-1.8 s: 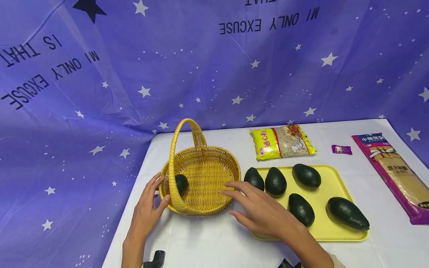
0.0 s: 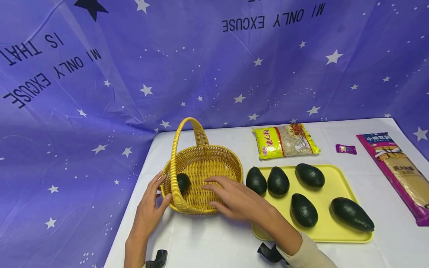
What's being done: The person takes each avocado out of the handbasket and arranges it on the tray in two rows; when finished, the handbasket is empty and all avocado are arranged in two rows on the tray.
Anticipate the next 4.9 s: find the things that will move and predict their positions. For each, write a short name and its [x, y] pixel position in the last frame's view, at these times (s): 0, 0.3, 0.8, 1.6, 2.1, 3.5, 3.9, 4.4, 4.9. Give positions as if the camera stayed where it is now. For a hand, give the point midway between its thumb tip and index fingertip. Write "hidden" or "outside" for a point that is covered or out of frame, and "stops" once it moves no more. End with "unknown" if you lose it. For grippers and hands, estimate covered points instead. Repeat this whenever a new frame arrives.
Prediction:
dark green avocado: [181, 184] [181, 184] [181, 184] [181, 184] [181, 184] [180, 188] [184, 189] [190, 189] [196, 187]
right hand: [204, 197] [201, 195] [197, 194] [188, 191] [183, 187] [177, 191] [180, 192] [185, 192] [190, 190]

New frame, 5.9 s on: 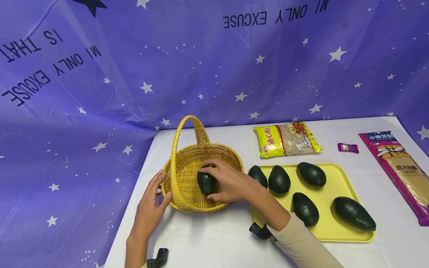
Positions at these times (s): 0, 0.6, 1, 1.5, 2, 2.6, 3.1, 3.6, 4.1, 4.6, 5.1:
dark green avocado: [207, 182] [215, 179] [218, 180] [224, 180] [230, 183] [236, 186] [241, 191] [249, 197] [253, 202] [258, 206] [263, 209]
right hand: [202, 185] [211, 182] [215, 184] [220, 185] [225, 187] [232, 190] [238, 195] [245, 202] [250, 207] [254, 211] [259, 214]

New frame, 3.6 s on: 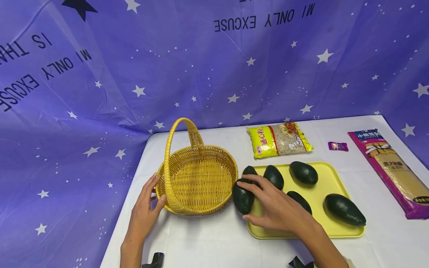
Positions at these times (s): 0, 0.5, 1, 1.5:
dark green avocado: [243, 197] [247, 202] [252, 205] [257, 209]
right hand: [240, 202] [244, 207] [248, 210] [254, 214]

